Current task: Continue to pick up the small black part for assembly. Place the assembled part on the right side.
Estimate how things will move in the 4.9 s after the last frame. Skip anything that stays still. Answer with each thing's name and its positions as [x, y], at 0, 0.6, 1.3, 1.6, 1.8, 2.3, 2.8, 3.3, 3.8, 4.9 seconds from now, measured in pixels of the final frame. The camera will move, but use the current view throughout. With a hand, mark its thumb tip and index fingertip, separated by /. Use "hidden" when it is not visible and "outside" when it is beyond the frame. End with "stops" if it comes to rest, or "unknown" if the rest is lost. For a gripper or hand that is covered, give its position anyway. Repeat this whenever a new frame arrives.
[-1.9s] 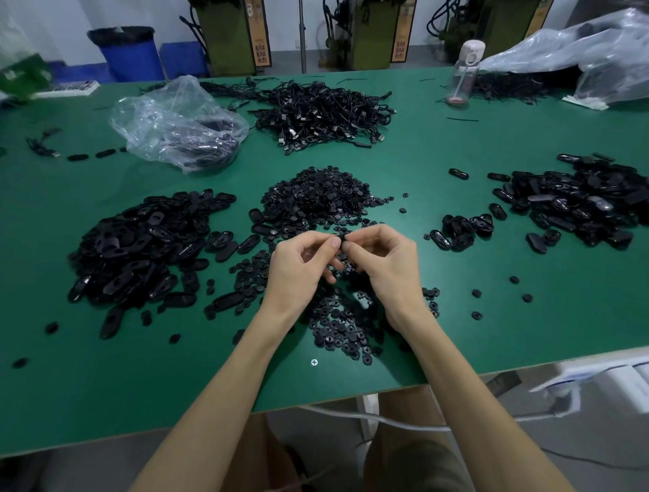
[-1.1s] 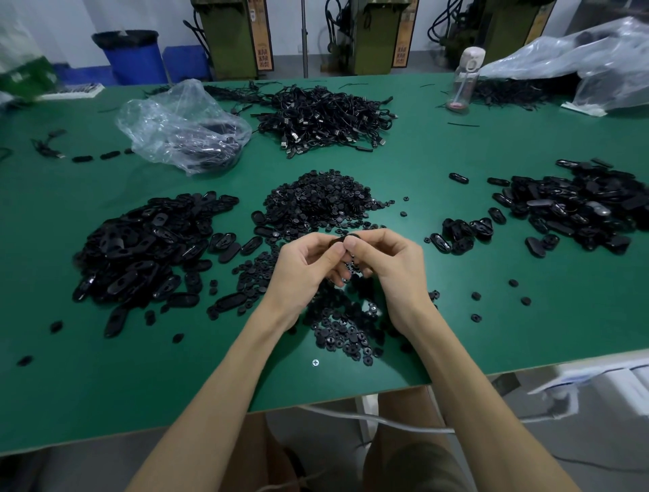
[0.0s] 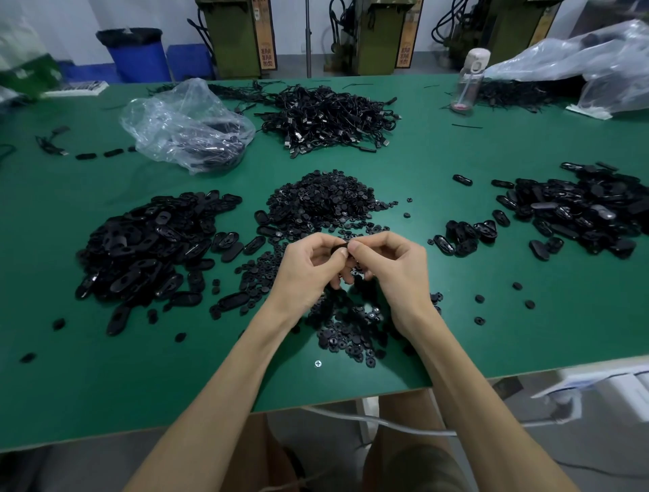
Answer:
black oval plastic shell: [343, 246] [362, 226] [463, 230] [459, 241] [468, 252] stops
left hand: [342, 253]/[346, 252] [300, 216]/[308, 204] [163, 221]/[155, 210] [148, 223]/[150, 228] [149, 216]/[153, 219] [327, 244]/[331, 248] [325, 245]/[332, 243] [321, 253]/[328, 237] [326, 256]/[330, 233] [323, 241]/[320, 242]
right hand: [351, 244]/[352, 248] [376, 230]/[374, 227] [470, 234]/[466, 231] [443, 246]/[448, 237] [373, 265]/[379, 244] [344, 269]/[348, 267] [345, 251]/[341, 248] [356, 236]/[351, 232] [344, 246]/[343, 242] [340, 250]/[343, 244]

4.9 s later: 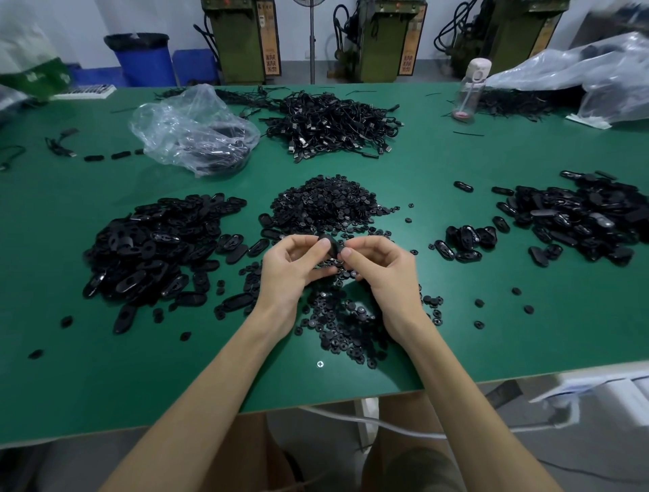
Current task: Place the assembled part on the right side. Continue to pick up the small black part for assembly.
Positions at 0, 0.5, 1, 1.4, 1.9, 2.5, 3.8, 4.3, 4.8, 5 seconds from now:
black oval plastic shell: [334, 248] [339, 248] [338, 246] [336, 249] [332, 258] [332, 255] [476, 239] hidden hidden hidden
left hand: [326, 244]/[323, 245] [332, 249]/[330, 250] [336, 251]/[332, 248] [339, 258]/[342, 243] [339, 267]/[337, 259] [338, 261]/[333, 255] [169, 244]/[175, 245] [269, 235]/[274, 232] [333, 236]/[337, 229] [329, 233]/[336, 227]
right hand: [343, 253]/[346, 247] [346, 253]/[347, 251] [346, 251]/[352, 250] [346, 252]/[348, 252] [340, 258]/[343, 257] [344, 253]/[344, 251] [468, 244]/[469, 239] [371, 272]/[376, 265] [366, 244]/[365, 250] [356, 241]/[354, 245]

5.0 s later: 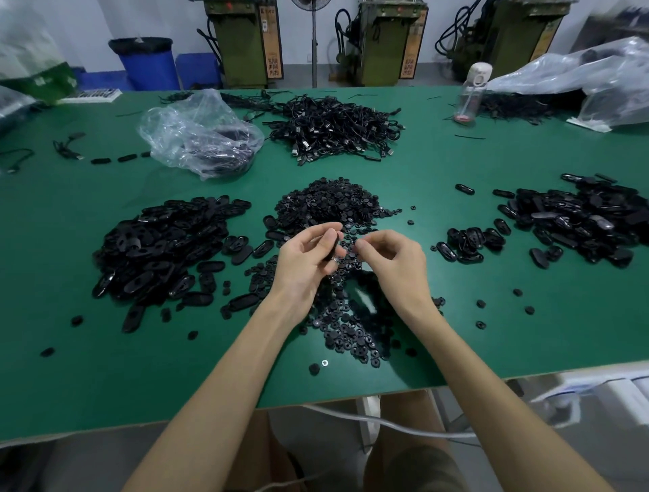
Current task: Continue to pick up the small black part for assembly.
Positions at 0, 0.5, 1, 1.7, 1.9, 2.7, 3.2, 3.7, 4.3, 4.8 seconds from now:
black oval plastic shell: [331, 249] [320, 250] [319, 249] [321, 248] [327, 252] [348, 241] [338, 237] [335, 232] [337, 234] [345, 238]
left hand: [333, 235]/[340, 229] [320, 248]/[331, 236] [318, 231]/[334, 234] [312, 221]/[335, 212] [320, 222]/[344, 210] [339, 245]/[342, 240] [334, 238]/[340, 229] [331, 237]/[333, 240] [329, 237]/[335, 233] [342, 245]/[345, 242]
right hand: [359, 243]/[358, 247] [352, 243]/[347, 236] [346, 246]/[346, 240] [338, 251]/[336, 248] [338, 252]/[337, 248] [357, 240]/[357, 236] [362, 236]/[364, 231] [349, 243]/[350, 240] stops

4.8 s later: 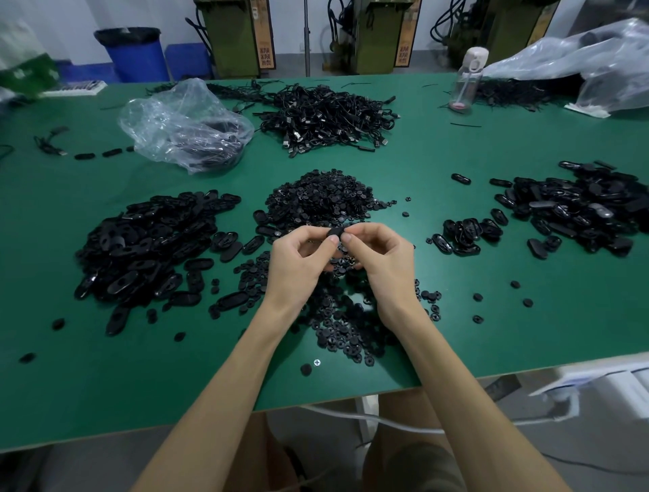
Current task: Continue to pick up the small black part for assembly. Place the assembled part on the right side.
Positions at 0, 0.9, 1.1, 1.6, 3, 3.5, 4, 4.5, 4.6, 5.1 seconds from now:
black oval plastic shell: [337, 232] [336, 236] [335, 239] [332, 239] [452, 235] hidden hidden hidden hidden hidden
black oval plastic shell: hidden hidden hidden hidden hidden [317, 247] [314, 231] [326, 240] [326, 239] [337, 241]
left hand: [334, 239]/[337, 236] [338, 240]/[339, 244] [335, 244]/[338, 246] [334, 244]/[337, 240] [277, 229]/[284, 216] [321, 244]/[332, 241] [312, 230]/[328, 221] [327, 238]/[323, 225] [325, 239]/[323, 228] [326, 238]/[325, 237]
right hand: [344, 238]/[346, 235] [346, 240]/[344, 229] [343, 243]/[343, 233] [344, 243]/[344, 234] [432, 242]/[434, 232] [337, 262]/[346, 259] [347, 240]/[347, 235] [356, 241]/[361, 228] [353, 242]/[359, 230] [350, 244]/[354, 233]

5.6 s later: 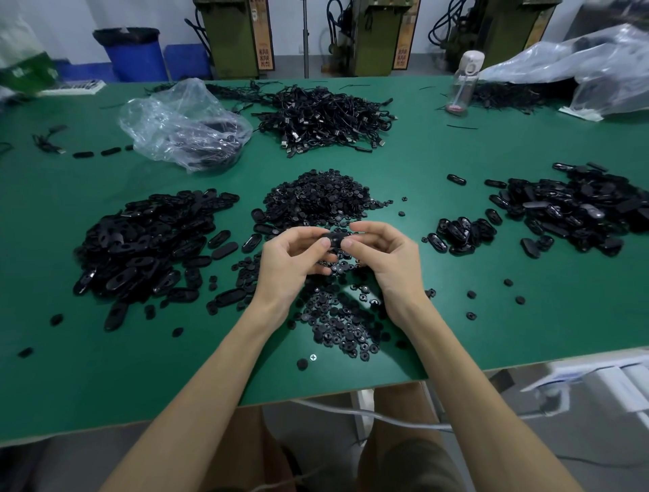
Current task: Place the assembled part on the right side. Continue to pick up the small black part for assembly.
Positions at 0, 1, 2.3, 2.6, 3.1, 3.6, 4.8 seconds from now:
black oval plastic shell: [337, 240] [342, 240] [328, 250] [334, 243] [411, 208] [479, 228] hidden
left hand: [326, 242]/[326, 234] [335, 249]/[333, 241] [333, 257]/[334, 247] [334, 251]/[335, 243] [238, 225]/[247, 211] [197, 235]/[193, 231] [327, 251]/[326, 232]
right hand: [343, 245]/[351, 228] [341, 247]/[353, 233] [338, 255]/[340, 248] [343, 246]/[343, 240] [420, 217]/[422, 209] [468, 230]/[468, 226] [348, 244]/[349, 238]

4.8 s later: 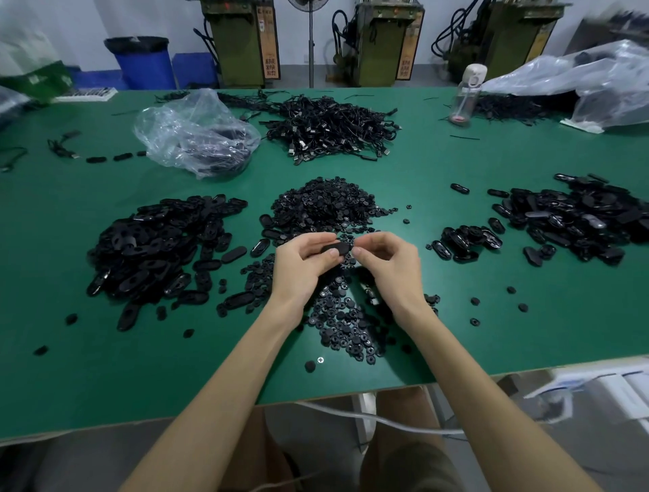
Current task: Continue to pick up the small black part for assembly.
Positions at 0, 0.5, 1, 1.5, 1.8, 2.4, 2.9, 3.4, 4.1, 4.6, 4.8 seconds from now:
left hand: [334, 256]/[333, 238] [334, 254]/[336, 239] [339, 251]/[338, 238] [331, 252]/[330, 237] [332, 255]/[331, 237] [336, 252]/[335, 239] [341, 253]/[337, 242] [340, 252]/[338, 242] [345, 256]/[345, 245] stops
right hand: [355, 250]/[355, 245] [359, 250]/[364, 242] [358, 250]/[363, 239] [366, 249]/[372, 241] [365, 243]/[372, 236] [360, 248]/[365, 239] [356, 254]/[354, 246] [354, 256]/[355, 240] stops

